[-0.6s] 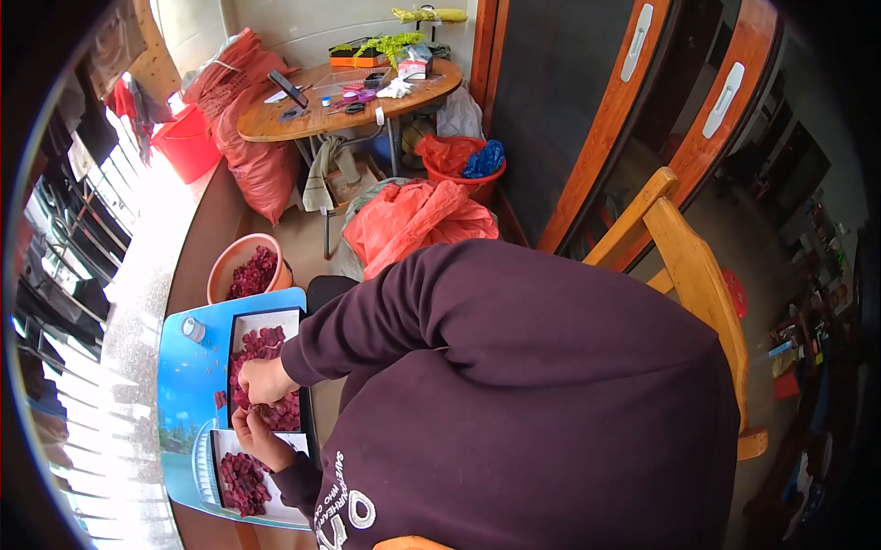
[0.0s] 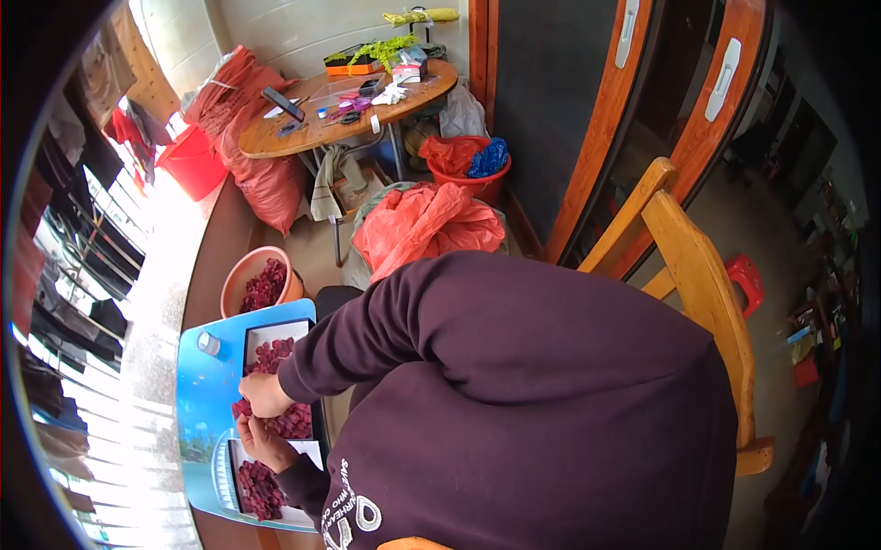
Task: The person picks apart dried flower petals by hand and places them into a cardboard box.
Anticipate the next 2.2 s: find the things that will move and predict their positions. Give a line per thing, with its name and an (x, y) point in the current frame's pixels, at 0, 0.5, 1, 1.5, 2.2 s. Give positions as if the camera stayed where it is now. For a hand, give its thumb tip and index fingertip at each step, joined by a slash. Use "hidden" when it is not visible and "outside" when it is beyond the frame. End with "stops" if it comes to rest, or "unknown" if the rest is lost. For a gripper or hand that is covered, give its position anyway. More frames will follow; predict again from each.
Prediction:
dark red flower sprig: hidden hidden (245, 366) (257, 390) (276, 417)
left hand: (253, 414)/(252, 408) (254, 397)/(254, 391) (250, 374)/(250, 371) (262, 402)/(257, 398) (278, 426)/(275, 423)
right hand: (263, 406)/(265, 408) (269, 384)/(272, 380) (254, 366)/(259, 372) (258, 385)/(254, 390) (283, 405)/(278, 407)

